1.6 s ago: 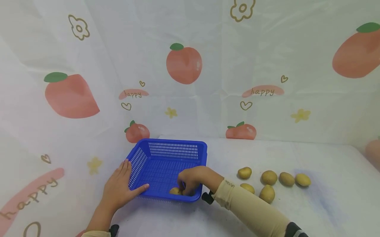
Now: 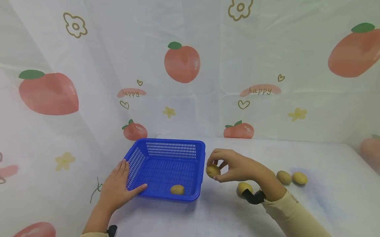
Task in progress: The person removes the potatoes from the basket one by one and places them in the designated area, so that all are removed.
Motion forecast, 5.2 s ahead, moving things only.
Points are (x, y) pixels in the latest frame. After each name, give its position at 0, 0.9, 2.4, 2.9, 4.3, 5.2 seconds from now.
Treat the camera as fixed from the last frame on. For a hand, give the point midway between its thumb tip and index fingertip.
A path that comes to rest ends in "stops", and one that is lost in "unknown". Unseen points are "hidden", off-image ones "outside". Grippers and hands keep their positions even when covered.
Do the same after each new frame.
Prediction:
yellow-brown potato: (213, 171) (266, 171) (292, 193) (287, 192) stops
right hand: (210, 176) (264, 176) (287, 196) (278, 188) (178, 181) (169, 190)

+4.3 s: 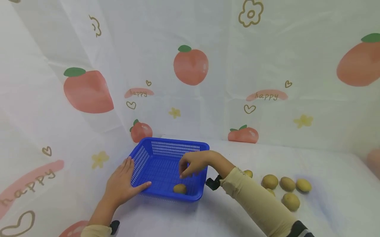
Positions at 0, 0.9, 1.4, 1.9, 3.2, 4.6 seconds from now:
yellow-brown potato: (180, 189) (180, 189) (182, 189) (179, 178) (292, 172) (309, 203)
right hand: (180, 180) (171, 188) (174, 194) (173, 181) (287, 175) (306, 201)

